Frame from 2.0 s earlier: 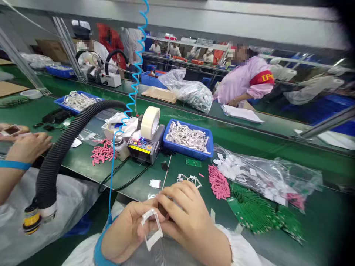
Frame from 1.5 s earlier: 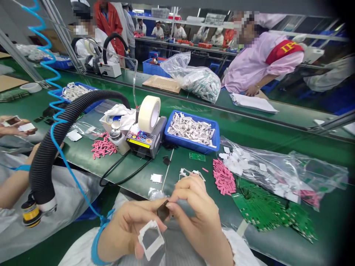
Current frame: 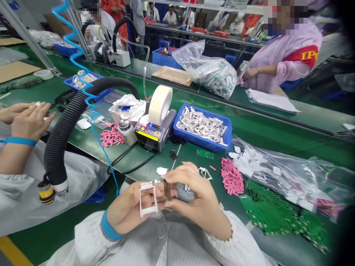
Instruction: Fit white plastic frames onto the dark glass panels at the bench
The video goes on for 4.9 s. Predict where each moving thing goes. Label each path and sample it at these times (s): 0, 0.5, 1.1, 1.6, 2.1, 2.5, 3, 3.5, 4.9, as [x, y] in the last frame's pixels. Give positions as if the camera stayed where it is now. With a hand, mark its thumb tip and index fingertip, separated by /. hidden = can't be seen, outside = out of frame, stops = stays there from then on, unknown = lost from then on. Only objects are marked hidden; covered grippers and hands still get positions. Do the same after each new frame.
white plastic frame: [148, 199] [142, 221] [154, 221] [157, 216] [159, 218] [155, 207] [146, 190] [157, 194] [160, 200]
dark glass panel: [167, 190] [161, 200] [163, 195] [167, 193] [165, 194] [165, 189] [162, 182] [167, 187] [161, 202]
left hand: [141, 190]/[161, 195] [133, 215]/[158, 216] [150, 231]/[170, 213] [151, 221]/[171, 211] [155, 235]/[173, 212] [149, 205]/[166, 203] [139, 177]/[157, 184] [150, 186]/[167, 189] [152, 193]/[169, 206]
right hand: [161, 200]/[164, 185] [171, 204]/[171, 193] [173, 182]/[169, 189] [177, 184]/[174, 189] [176, 184]/[174, 190] [178, 190]/[174, 198] [177, 182]/[175, 179] [165, 187]/[165, 179] [164, 210]/[166, 193]

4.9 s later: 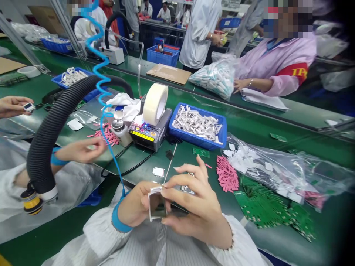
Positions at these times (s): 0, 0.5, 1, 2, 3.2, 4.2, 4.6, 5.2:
white plastic frame: [158, 204] [162, 190] [162, 194] [151, 185] [152, 197] [164, 185] [166, 190] [156, 189]
dark glass panel: [158, 205] [162, 190] [162, 194] [151, 185] [152, 197] hidden hidden hidden
white backing sheet: hidden hidden hidden [158, 172] [167, 184] [163, 182] [165, 188] [155, 189]
pink connector strip: hidden hidden hidden hidden hidden hidden [204, 175] [160, 199]
left hand: [149, 197]/[167, 208] [151, 182]/[165, 181] [154, 187]/[167, 184] [144, 183]/[158, 174] [144, 193]/[165, 192] [157, 178]/[168, 176] [157, 185]/[168, 179] [152, 186]/[164, 184]
right hand: [161, 214]/[163, 196] [178, 212]/[182, 171] [227, 148]/[230, 146] [167, 181]/[158, 175] [172, 176]/[162, 181] [209, 169]/[207, 167] [202, 168]/[199, 170] [167, 193]/[164, 197]

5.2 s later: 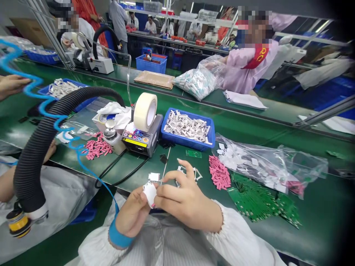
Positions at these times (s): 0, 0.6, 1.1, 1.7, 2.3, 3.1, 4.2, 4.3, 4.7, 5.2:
white plastic frame: [150, 194] [139, 189] [145, 198] [122, 188] [126, 189] [122, 189] [106, 187] [103, 187] [97, 189] [99, 194]
dark glass panel: hidden hidden hidden hidden hidden [122, 191] [107, 188] [103, 188] [97, 189] [99, 194]
white backing sheet: [149, 194] [138, 188] [130, 187] [122, 187] [125, 188] hidden hidden hidden hidden hidden
pink connector strip: [154, 203] [145, 194] [147, 198] hidden hidden hidden hidden hidden hidden hidden
left hand: [146, 191]/[158, 188] [130, 187]/[144, 176] [135, 203]/[149, 191] [121, 192]/[126, 184] [125, 194]/[129, 185] [119, 192]/[124, 182] [103, 189]/[109, 180] [99, 189]/[106, 181] [92, 190]/[97, 183] [94, 194]/[100, 187]
right hand: [160, 196]/[158, 201] [140, 207]/[145, 185] [144, 204]/[148, 197] [139, 153]/[141, 138] [139, 152]/[138, 140] [144, 157]/[144, 159] [141, 165]/[136, 167] [139, 164]/[137, 166] [140, 147]/[142, 151] [137, 145]/[140, 155]

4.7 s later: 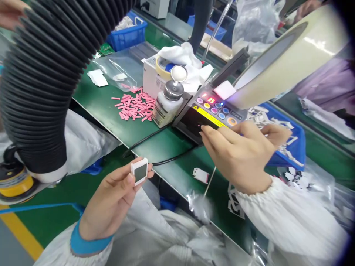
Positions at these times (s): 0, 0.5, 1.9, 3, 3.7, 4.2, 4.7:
white plastic frame: [140, 171] [143, 184] [153, 190] outside outside outside [285, 252]
dark glass panel: [140, 172] [143, 182] [148, 185] [211, 225] [245, 252] [248, 243] [236, 216]
left hand: [134, 171]/[139, 160] [138, 180]/[143, 168] [144, 182]/[149, 171] [209, 220]/[209, 201] [261, 260]/[237, 220] [255, 246]/[245, 219] [235, 212]/[239, 198]
right hand: [214, 131]/[210, 137] [217, 127]/[212, 144] [218, 129]/[209, 143] outside/[331, 185] outside outside outside

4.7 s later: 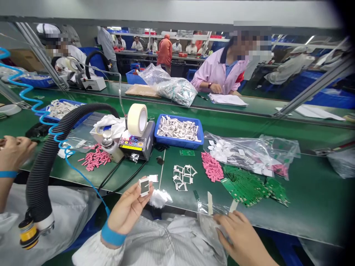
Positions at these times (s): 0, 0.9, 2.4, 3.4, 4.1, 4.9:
white plastic frame: [144, 187] [126, 178] [134, 185] [141, 184] stops
dark glass panel: [144, 187] [126, 178] [137, 186] hidden hidden hidden
white plastic frame: hidden hidden hidden [164, 177] [62, 229] [107, 229]
left hand: [142, 185]/[145, 178] [124, 179]/[126, 172] [134, 189]/[133, 181] [165, 174]/[165, 169] [56, 231]/[58, 214] [93, 238]/[118, 224]
right hand: [222, 223]/[214, 222] [125, 186]/[131, 189] [149, 218]/[139, 198] [167, 173]/[168, 178] [75, 226]/[70, 222] [125, 204]/[130, 185]

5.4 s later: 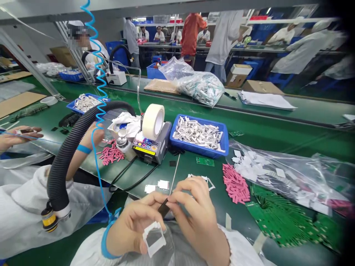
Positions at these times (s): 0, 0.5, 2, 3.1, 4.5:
white plastic frame: [154, 238] [157, 228] [149, 250] [141, 226] [165, 219]
dark glass panel: [164, 208] [164, 204] [158, 213] [159, 208] [166, 218]
left hand: [144, 251]/[165, 230] [153, 232]/[167, 221] outside/[160, 237] [134, 221]/[153, 224] [163, 202]/[174, 205]
right hand: [174, 197]/[170, 202] [172, 198]/[171, 206] [167, 201]/[167, 209] [172, 229]/[169, 191] [181, 259]/[165, 207]

